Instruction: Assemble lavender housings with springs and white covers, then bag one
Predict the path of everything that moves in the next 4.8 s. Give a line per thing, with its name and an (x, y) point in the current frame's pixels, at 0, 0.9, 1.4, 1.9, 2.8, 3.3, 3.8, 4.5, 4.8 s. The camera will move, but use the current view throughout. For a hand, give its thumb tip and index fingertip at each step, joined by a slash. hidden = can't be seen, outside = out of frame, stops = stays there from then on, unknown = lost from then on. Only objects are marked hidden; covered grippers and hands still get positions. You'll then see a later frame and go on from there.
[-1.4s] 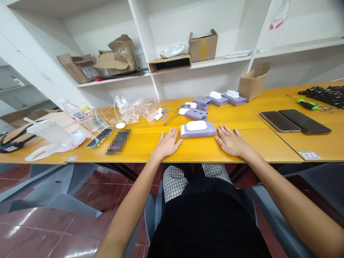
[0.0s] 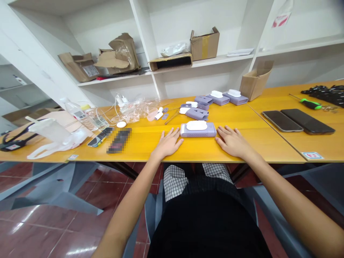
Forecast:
clear plastic bag: hidden (154, 105) (163, 100) (178, 94) (193, 146) (188, 145) (188, 145) (189, 146) (192, 146)
pile of clear plastic bags: (134, 110) (134, 110) (134, 110) (134, 110) (134, 110) (141, 117) (139, 115) (134, 111) (134, 111)
left hand: (183, 140)/(183, 131) (152, 103)/(149, 99) unknown
right hand: (216, 138)/(216, 130) (216, 137)/(215, 130) (215, 137)/(215, 130) (216, 136)/(218, 123) (219, 141)/(216, 132) (219, 143)/(214, 139) stops

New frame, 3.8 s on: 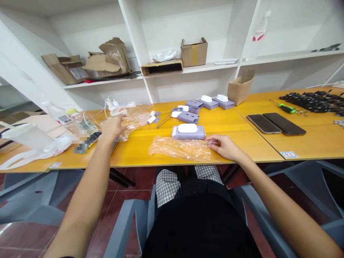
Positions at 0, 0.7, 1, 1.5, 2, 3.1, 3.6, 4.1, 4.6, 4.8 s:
lavender housing with white cover: (189, 133) (189, 133) (189, 133) (189, 133) (189, 133) (189, 133) (189, 133) (189, 133) (196, 129) (210, 128)
right hand: (209, 146)/(204, 143) (208, 145)/(204, 142) (209, 145)/(204, 141) (209, 144)/(205, 141) (210, 144)/(205, 141) (210, 145)/(206, 141) (209, 146)/(205, 142) (206, 139)/(205, 129) (202, 137)/(202, 126) (214, 138)/(217, 126)

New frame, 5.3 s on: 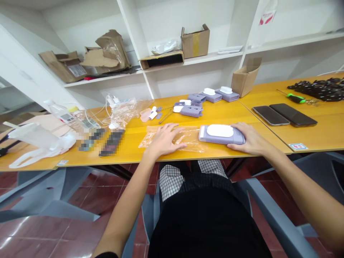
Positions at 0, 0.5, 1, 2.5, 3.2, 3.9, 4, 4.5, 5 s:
lavender housing with white cover: (221, 135) (220, 137) (212, 136) (190, 136) (169, 141) (182, 139) (183, 137) (177, 133) (177, 136)
clear plastic bag: (175, 138) (172, 135) (170, 136) (166, 138) (166, 142) (178, 140) (180, 138) stops
left hand: (185, 146)/(184, 130) (180, 135)/(179, 136) (186, 133)/(185, 134) (192, 145)/(193, 127) (195, 145)/(198, 132) (186, 147)/(191, 129) (190, 145)/(194, 127) (203, 140)/(201, 126) (178, 138)/(176, 129)
right hand: (227, 144)/(227, 127) (226, 146)/(224, 130) (217, 144)/(218, 129) (194, 144)/(204, 133) (195, 147)/(194, 144) (203, 141)/(206, 130) (207, 139)/(208, 128) (197, 136)/(202, 127) (198, 139)/(193, 126)

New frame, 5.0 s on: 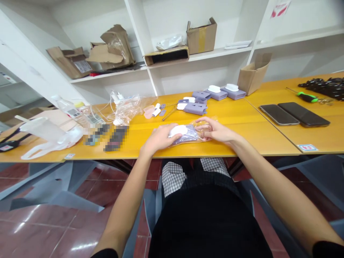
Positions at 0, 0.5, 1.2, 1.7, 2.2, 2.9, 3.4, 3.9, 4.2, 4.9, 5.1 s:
lavender housing with white cover: (181, 133) (181, 138) (192, 135) (191, 150) (193, 136) (194, 134) (191, 134) (191, 134) (189, 131) (191, 135) (190, 135)
clear plastic bag: (184, 133) (185, 136) (194, 131) (191, 143) (193, 131) (194, 132) (191, 132) (191, 133) (190, 130) (193, 132) (192, 133)
left hand: (181, 135)/(179, 126) (185, 139)/(178, 129) (190, 125)/(182, 117) (186, 124)/(185, 127) (190, 121)/(190, 117) (187, 115)/(185, 114) (183, 117)/(181, 117) (188, 119)/(186, 115) (185, 117)/(186, 114) (189, 126)/(194, 120) (189, 127)/(194, 120)
right hand: (202, 137)/(197, 124) (206, 126)/(209, 119) (202, 120)/(207, 116) (197, 124)/(198, 123) (200, 120)/(203, 115) (202, 112)/(204, 110) (205, 118)/(203, 118) (200, 120)/(200, 119) (205, 119)/(200, 116) (204, 135)/(199, 118) (203, 136)/(199, 119)

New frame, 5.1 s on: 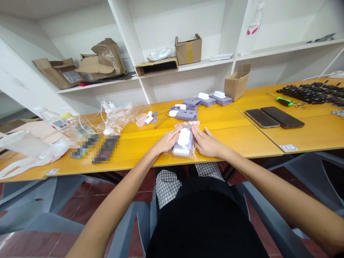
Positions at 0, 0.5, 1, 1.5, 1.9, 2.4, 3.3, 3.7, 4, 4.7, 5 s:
lavender housing with white cover: (183, 141) (184, 143) (183, 143) (183, 143) (184, 143) (183, 134) (183, 135) (183, 135) (183, 135) (219, 118) (223, 108)
clear plastic bag: (184, 140) (184, 142) (184, 142) (183, 142) (186, 139) (187, 134) (188, 134) (188, 134) (188, 134) (220, 118) (224, 108)
left hand: (181, 134)/(186, 127) (180, 135)/(186, 128) (180, 135)/(186, 130) (175, 131)/(180, 127) (186, 160)/(187, 145) (168, 145)/(170, 138) (163, 143)/(160, 135) stops
right hand: (195, 142)/(190, 126) (195, 144)/(191, 129) (195, 146)/(193, 131) (195, 146)/(192, 134) (202, 136)/(197, 135) (211, 132)/(205, 134) (213, 135)/(211, 128) (213, 134)/(210, 127) (202, 131)/(200, 119) (222, 123)/(224, 111) (222, 112)/(229, 103)

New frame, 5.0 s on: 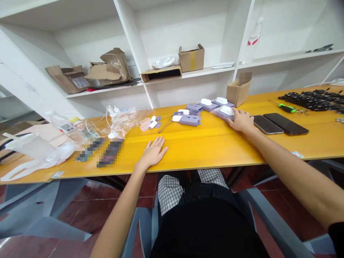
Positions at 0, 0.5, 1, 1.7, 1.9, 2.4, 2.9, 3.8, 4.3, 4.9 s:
lavender housing with slots: (190, 120) (190, 120) (192, 124) (207, 131) (206, 133) (205, 132) (206, 132) (204, 140) (205, 142) (205, 143)
small white plastic insert: (153, 124) (153, 124) (153, 124) (153, 124) (153, 124) (153, 124) (163, 130) (185, 142) (186, 145) (187, 147)
left hand: (167, 148)/(165, 139) (167, 148)/(165, 139) (167, 148)/(165, 139) (167, 148)/(165, 139) (167, 148)/(165, 139) (154, 130)/(156, 126) unknown
right hand: (226, 118)/(232, 109) (215, 115)/(218, 105) (195, 127)/(198, 124) (208, 128)/(209, 125) (207, 128)/(208, 126) (206, 128)/(207, 126) (206, 128)/(206, 125) (204, 150)/(201, 131) (206, 152)/(202, 133) (206, 152)/(201, 134)

